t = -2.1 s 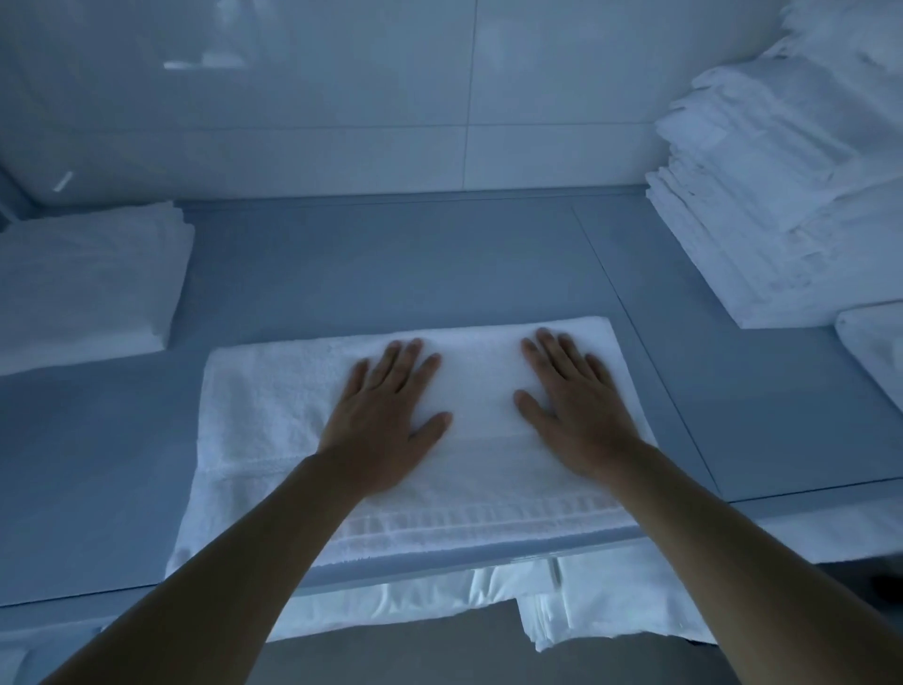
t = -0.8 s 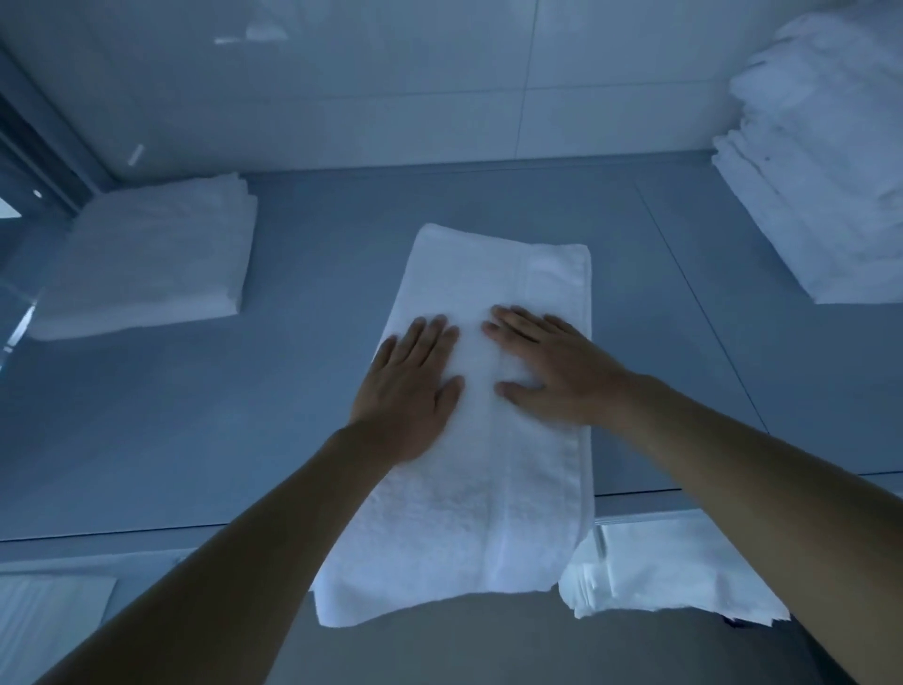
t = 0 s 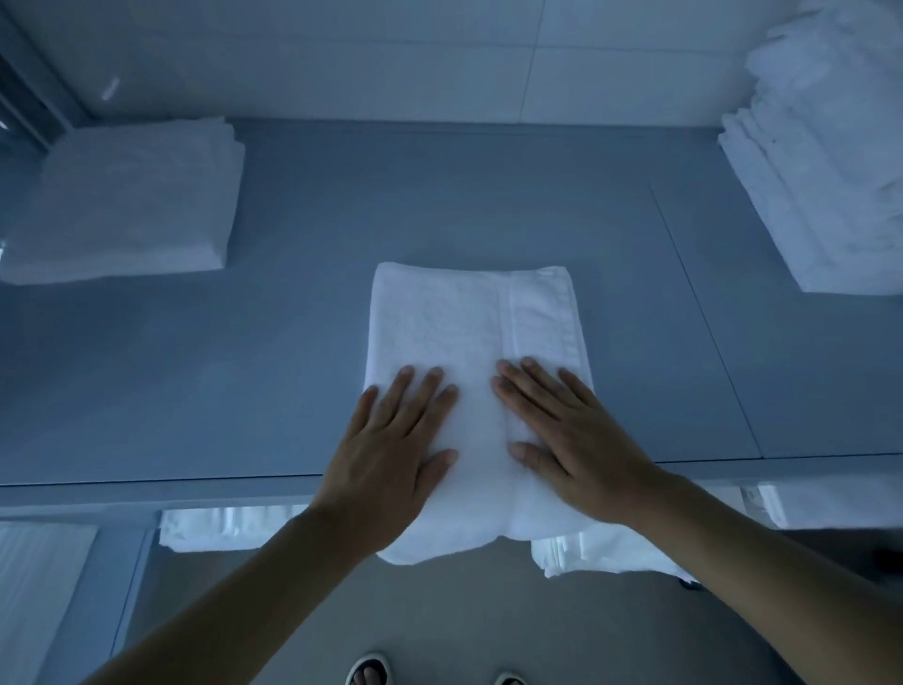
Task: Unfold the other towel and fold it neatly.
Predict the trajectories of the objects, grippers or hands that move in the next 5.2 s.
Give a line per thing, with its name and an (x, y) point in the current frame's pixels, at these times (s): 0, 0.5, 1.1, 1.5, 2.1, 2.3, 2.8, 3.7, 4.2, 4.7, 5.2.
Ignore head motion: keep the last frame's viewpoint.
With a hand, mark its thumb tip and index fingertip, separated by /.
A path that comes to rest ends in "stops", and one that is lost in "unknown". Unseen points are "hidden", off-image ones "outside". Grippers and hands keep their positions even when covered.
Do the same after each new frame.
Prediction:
white towel: (477, 410) (475, 414) (600, 624) (539, 431) (518, 364) (516, 335) (513, 340) (498, 338) (500, 336) (492, 338) (438, 322)
left hand: (446, 450)/(446, 389) (415, 515)/(438, 432) (546, 617)/(523, 564) (418, 379)/(410, 331) (453, 394)/(445, 344) (482, 412)/(444, 346) (453, 419)/(475, 360) (506, 352)/(482, 314) (495, 339)/(471, 281) (442, 352)/(421, 295) (297, 309)/(288, 253)
right hand: (516, 440)/(504, 379) (519, 513)/(508, 413) (708, 566)/(686, 504) (643, 338)/(636, 285) (536, 354)/(515, 311) (546, 316)/(538, 275) (541, 418)/(528, 356) (553, 421)/(543, 345) (537, 383)/(545, 317) (491, 312)/(504, 263) (432, 305)/(422, 266)

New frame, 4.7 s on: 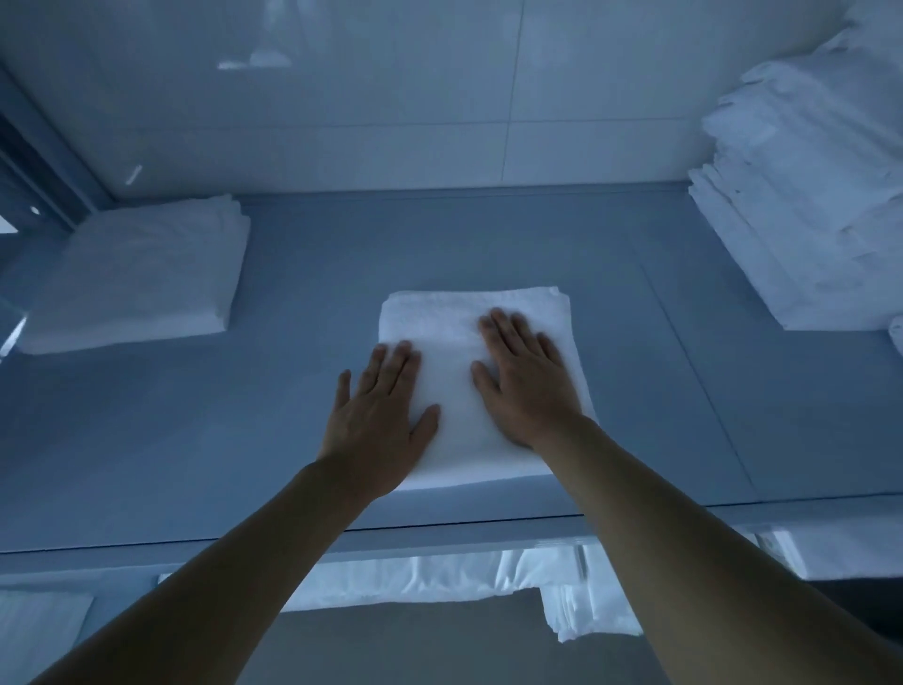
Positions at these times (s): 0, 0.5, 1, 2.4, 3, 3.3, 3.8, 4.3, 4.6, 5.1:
white towel: (480, 387) (427, 374) (384, 350) (624, 431) (649, 434) (669, 437) (696, 442) (548, 371) (414, 378) (399, 414)
folded white towel: (145, 274) (145, 274) (151, 274) (391, 419) (347, 416) (347, 416) (347, 416) (347, 416) (347, 416) hidden
left hand: (430, 404)/(410, 349) (292, 367)/(284, 315) (180, 330)/(187, 290) (447, 540)/(459, 496) (622, 423)/(574, 362) (643, 418)/(604, 362) (651, 416)/(638, 359) (491, 349)/(470, 280) (356, 365)/(333, 295) (323, 384)/(322, 346)
right hand: (477, 362)/(488, 315) (421, 357)/(411, 321) (377, 335)/(368, 301) (633, 418)/(602, 378) (710, 415)/(745, 381) (724, 415)/(770, 392) (749, 423)/(791, 381) (604, 345)/(646, 291) (472, 350)/(511, 293) (457, 393)/(498, 357)

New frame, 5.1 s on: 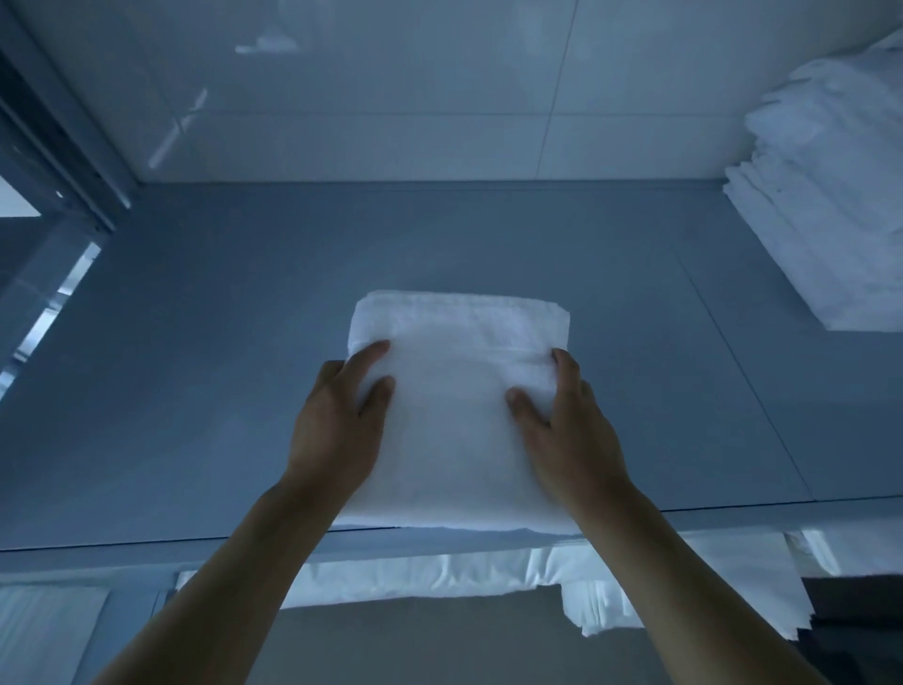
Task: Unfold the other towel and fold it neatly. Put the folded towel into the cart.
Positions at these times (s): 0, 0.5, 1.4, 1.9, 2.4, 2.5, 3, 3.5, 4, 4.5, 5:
white towel: (457, 410) (454, 407) (751, 424) hidden hidden hidden hidden hidden hidden hidden hidden
left hand: (380, 378)/(377, 339) (382, 358)/(364, 375) (629, 363)/(554, 306) unknown
right hand: (517, 390)/(555, 353) (508, 385)/(565, 365) outside unknown

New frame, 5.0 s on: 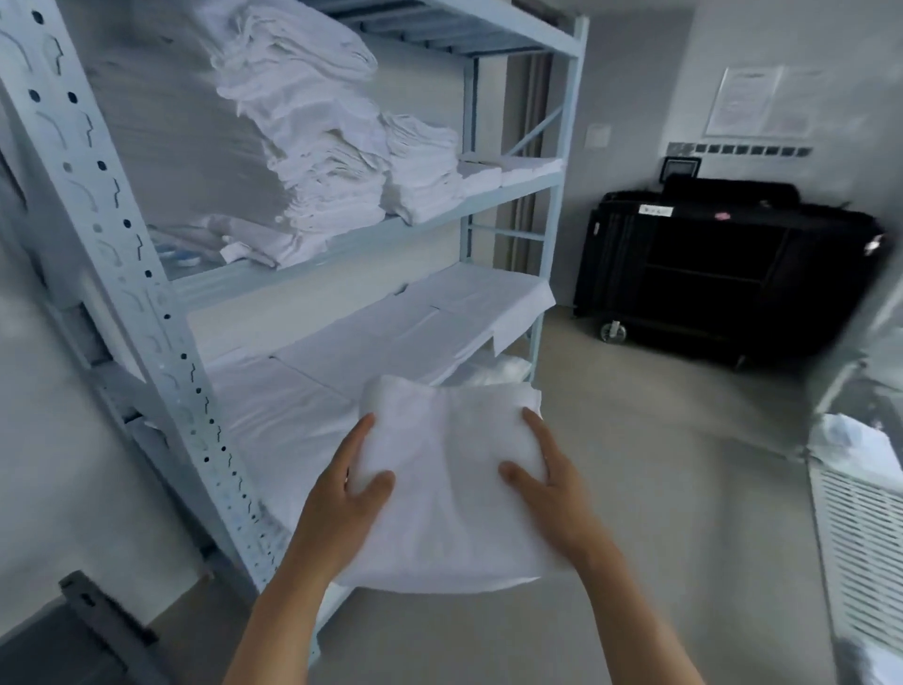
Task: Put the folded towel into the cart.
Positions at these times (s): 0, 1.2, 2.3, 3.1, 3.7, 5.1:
white towel: (449, 483) (740, 369) (665, 277) (722, 253) (739, 249) (655, 223)
left hand: (391, 470)/(375, 413) (688, 343)/(679, 303) (636, 265)/(635, 244) (700, 240)/(694, 221) (718, 238)/(718, 221) (640, 218)/(636, 205)
right hand: (506, 464)/(528, 409) (805, 367)/(832, 327) (704, 279)/(719, 255) (752, 252)/(764, 234) (767, 246)/(780, 233) (673, 218)/(679, 206)

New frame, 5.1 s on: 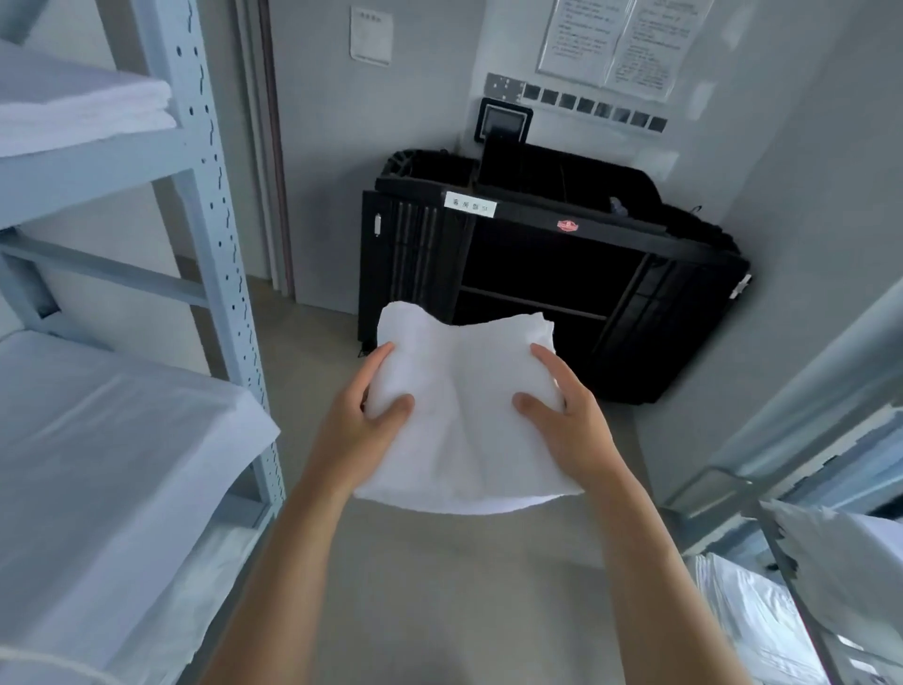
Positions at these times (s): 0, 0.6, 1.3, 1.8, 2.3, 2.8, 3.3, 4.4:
white towel: (463, 412) (600, 320) (584, 276) (566, 250) (572, 243) (557, 249) (536, 250) (517, 264)
left hand: (412, 392)/(399, 336) (573, 304)/(565, 266) (568, 263)/(565, 236) (555, 243)/(555, 221) (564, 235)/(561, 217) (548, 240)/(541, 226) (526, 243)/(522, 228) (497, 262)/(495, 247)
right hand: (520, 391)/(536, 342) (633, 311)/(646, 280) (604, 271)/(616, 251) (578, 249)/(589, 232) (583, 242)/(590, 227) (564, 246)/(565, 236) (544, 247)/(547, 238) (534, 266)/(538, 254)

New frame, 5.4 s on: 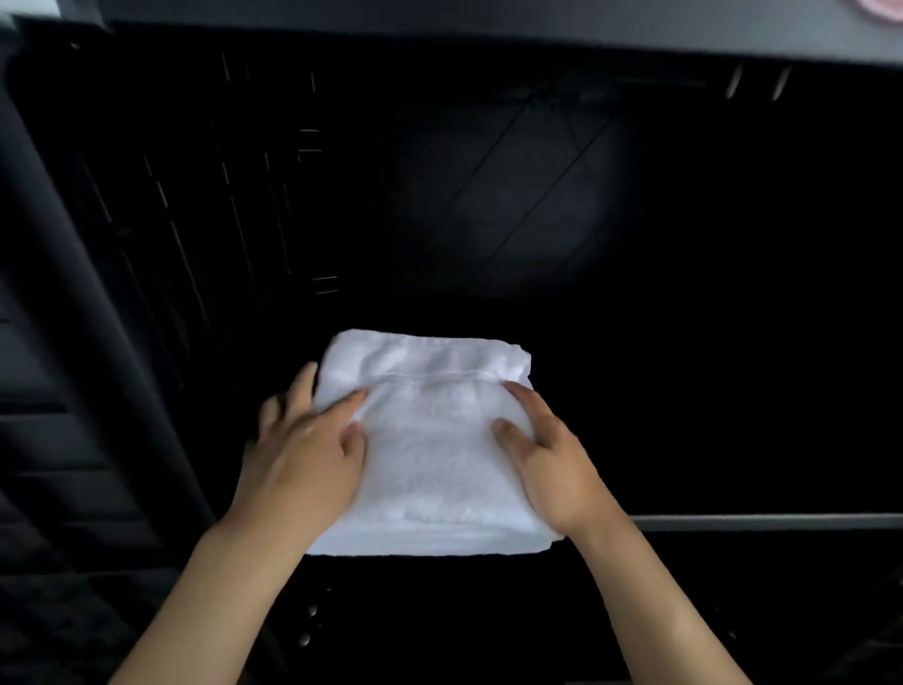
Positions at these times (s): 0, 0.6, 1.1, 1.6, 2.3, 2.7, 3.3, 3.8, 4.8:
white towel: (427, 443) (423, 441) (418, 420) (391, 383) (359, 351) (357, 333) (350, 313) (338, 313) (341, 314)
left hand: (355, 422)/(371, 384) (449, 546)/(443, 428) (430, 490)/(428, 398) (414, 439)/(406, 362) (375, 391)/(367, 332) (374, 374)/(365, 322) (352, 355)/(354, 315) (307, 352)/(331, 313) (333, 325)/(334, 331)
right hand: (501, 416)/(502, 379) (504, 411)/(503, 374) (507, 415)/(514, 370) (430, 458)/(446, 370) (382, 410)/(379, 346) (379, 384)/(376, 327) (370, 359)/(370, 309) (370, 358)/(376, 302) (375, 337)/(369, 317)

